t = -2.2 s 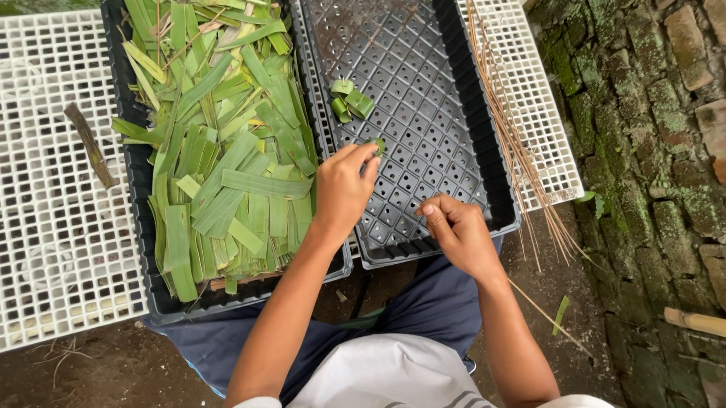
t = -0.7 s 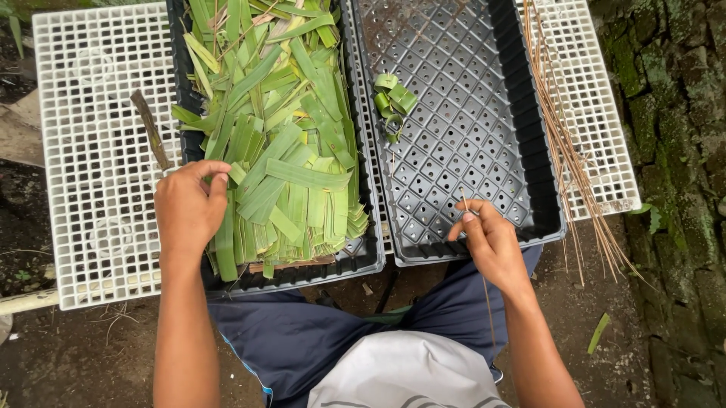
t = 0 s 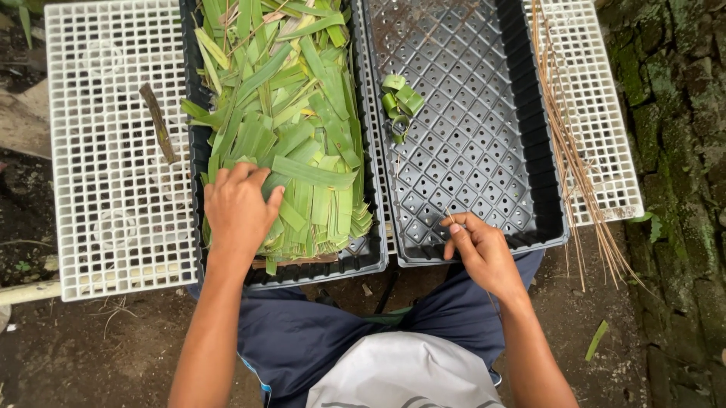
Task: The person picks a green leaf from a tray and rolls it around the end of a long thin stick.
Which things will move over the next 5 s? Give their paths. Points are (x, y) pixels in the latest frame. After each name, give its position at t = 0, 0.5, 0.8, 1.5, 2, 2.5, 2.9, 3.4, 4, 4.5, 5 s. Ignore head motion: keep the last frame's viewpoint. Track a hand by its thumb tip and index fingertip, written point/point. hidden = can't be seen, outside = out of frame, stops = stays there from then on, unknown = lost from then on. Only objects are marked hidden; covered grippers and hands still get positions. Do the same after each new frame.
long thin stick: (489, 294) (489, 291) (488, 290) (490, 287) (447, 246) (449, 258) (451, 268) (453, 267) stops
green leaf strip: hidden hidden hidden hidden (325, 191) (415, 241) (420, 255) (423, 263) (423, 257) (421, 254) (419, 251)
long dark green leaf strip: (276, 156) (257, 179) (224, 153) (215, 162) stops
left hand: (277, 189)/(266, 178) (250, 187)/(248, 175) (213, 172)/(189, 146) (276, 169)/(272, 165) (321, 189)/(315, 186) (414, 234)/(400, 243) (407, 238)/(431, 231) (417, 255)/(442, 257) (400, 259)/(405, 244) (412, 267)/(413, 267) (411, 266)/(410, 266)
right hand: (456, 228)/(440, 226) (458, 228)/(443, 227) (456, 229)/(442, 229) (460, 230)/(442, 227) (432, 263)/(424, 249) (431, 271)/(421, 267) (424, 266)/(428, 283) (424, 267)/(428, 288) (424, 264)/(426, 278) (420, 265)/(429, 280) (419, 267)/(425, 269)

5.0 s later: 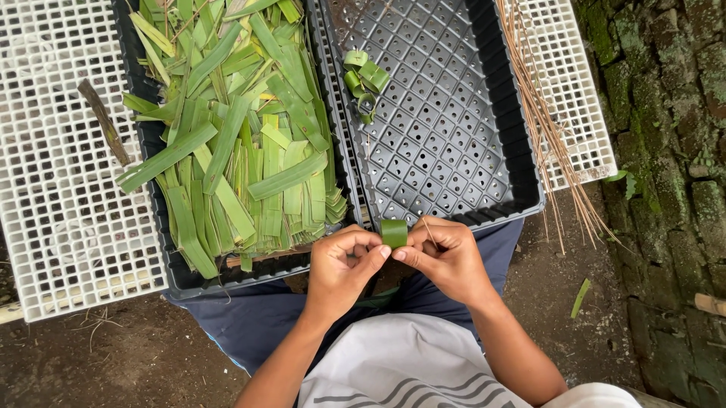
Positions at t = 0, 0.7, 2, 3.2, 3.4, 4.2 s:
long thin stick: (433, 241) (430, 227) (486, 303) (504, 301) (512, 296) (490, 257)
green leaf strip: (394, 232) (381, 225) (392, 236) (390, 232) (391, 232) (385, 244)
left hand: (387, 248)/(386, 248) (379, 238)/(386, 232) (381, 239)/(397, 240) (380, 235)/(392, 235) (380, 236)/(391, 235) (380, 253)/(387, 248)
right hand: (395, 248)/(401, 250) (433, 232)/(408, 239) (405, 246)/(400, 252) (400, 239)/(398, 239) (398, 237)/(397, 241) (398, 246)/(395, 254)

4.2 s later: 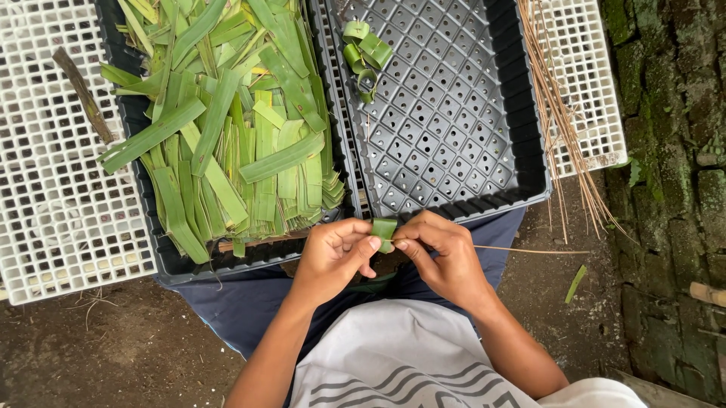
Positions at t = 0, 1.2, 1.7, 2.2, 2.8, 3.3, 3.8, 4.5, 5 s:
long thin stick: (493, 248) (478, 249) (474, 245) (478, 246) (503, 242) (510, 239) (534, 244) (475, 259) (491, 257)
left hand: (378, 242)/(386, 237) (378, 254)/(385, 259) (378, 254)/(384, 256) (378, 253)/(384, 255) (375, 246)/(380, 250) (374, 245)/(377, 249) (382, 239)/(379, 253) (374, 247)/(380, 253) (368, 242)/(373, 246)
right hand: (397, 235)/(394, 243) (397, 249)/(395, 258) (397, 246)/(392, 256) (395, 244)/(394, 260) (394, 241)/(391, 246) (394, 240)/(390, 245) (392, 236)/(399, 242) (400, 237)/(400, 257) (394, 240)/(392, 242)

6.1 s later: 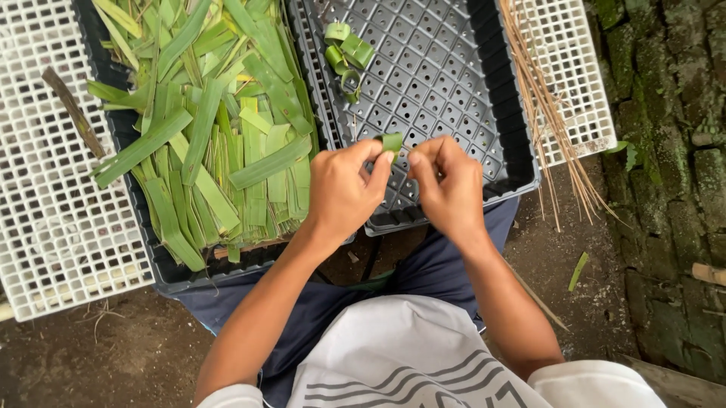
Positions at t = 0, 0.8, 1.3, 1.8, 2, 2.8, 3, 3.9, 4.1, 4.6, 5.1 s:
long thin stick: (507, 265) (484, 266) (527, 246) (584, 220) (592, 227) (455, 238) (421, 240) (432, 261) (430, 268) (404, 290) (384, 285)
green leaf strip: (390, 143) (359, 15) stops
curved green leaf strip: (270, 163) (270, 163) (270, 163) (251, 120) (204, 83) hidden hidden hidden hidden hidden hidden
pale green leaf strip: hidden hidden hidden hidden hidden (231, 127) (252, 92) (219, 139) (219, 139) hidden hidden
left hand: (384, 157)/(382, 166) (297, 16)/outside (225, 131)/(209, 124) (255, 139)/(262, 124) (203, 107)/(179, 63) (228, 102)/(232, 93) (226, 113)/(227, 101) (267, 167)/(259, 163) (246, 171)/(246, 162) (235, 188)/(244, 177) (256, 199)/(271, 201)
right hand: (415, 151)/(414, 158) (459, 166)/(442, 156) (412, 139)/(397, 138) (385, 148)/(370, 137) (387, 153)/(373, 144) (366, 125)/(342, 113) (369, 119)/(344, 113) (355, 168)/(335, 164) (351, 179)/(331, 177) (321, 184)/(307, 192) (281, 218)/(283, 209)

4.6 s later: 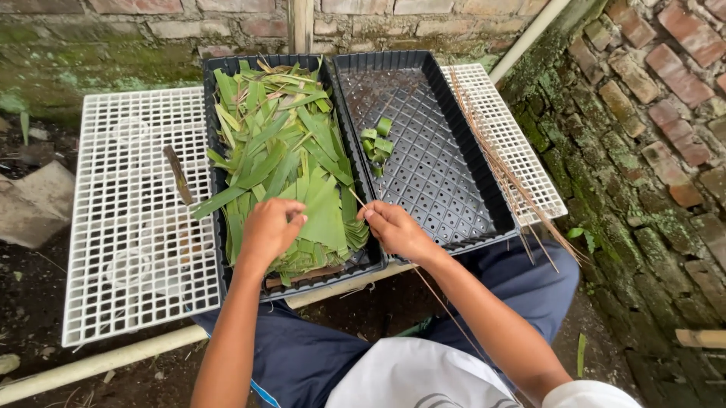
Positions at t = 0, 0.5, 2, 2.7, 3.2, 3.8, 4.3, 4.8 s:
long thin stick: (437, 295) (421, 287) (453, 258) (440, 251) (439, 271) (442, 229) (451, 209) (459, 214)
green leaf strip: hidden (345, 239) (399, 157) (373, 162) (373, 169) (384, 163) (394, 162) (404, 172)
left hand: (302, 220)/(307, 215) (326, 218)/(337, 219) (232, 242)/(194, 229) (370, 160)/(370, 152) (362, 161)/(362, 151) (373, 153)/(386, 155) (388, 146)/(402, 151) (400, 153)/(412, 160)
right hand: (372, 211)/(359, 220) (343, 233)/(341, 231) (400, 168)/(403, 173) (383, 188)/(378, 184) (384, 180)/(386, 193) (387, 165)/(389, 171) (398, 171)/(403, 183) (405, 179)/(417, 190)

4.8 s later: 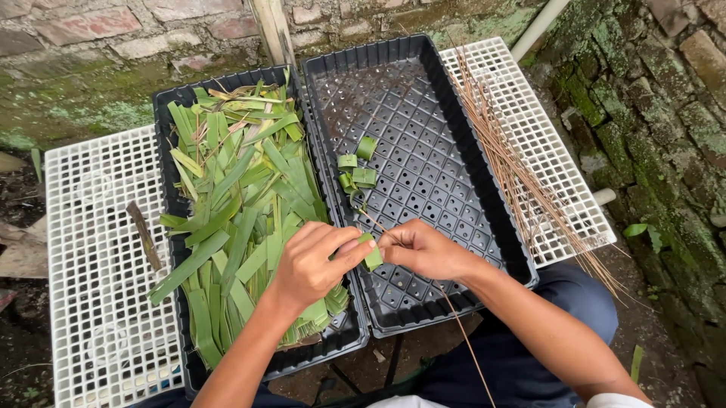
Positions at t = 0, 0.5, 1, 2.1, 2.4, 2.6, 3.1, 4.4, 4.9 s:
long thin stick: (447, 299) (437, 293) (432, 287) (433, 294) (431, 295) (432, 296) (473, 282) (511, 261) (506, 257)
green leaf strip: (370, 252) (366, 234) (364, 221) (364, 229) (362, 229) (362, 230) (344, 224) (357, 223) (361, 225)
left hand: (356, 240)/(374, 245) (349, 228)/(359, 224) (360, 238)/(364, 233) (364, 247)/(362, 232) (362, 245)/(360, 234) (371, 243)/(371, 229) (348, 236)/(351, 226) (361, 230)/(363, 219) (369, 237)/(368, 223)
right hand: (379, 250)/(393, 266) (374, 241)/(370, 243) (372, 224)/(364, 223) (372, 239)/(375, 237) (370, 242)/(371, 241) (371, 242)/(372, 242) (454, 172)/(424, 156) (384, 237)/(381, 241) (386, 238)/(382, 240)

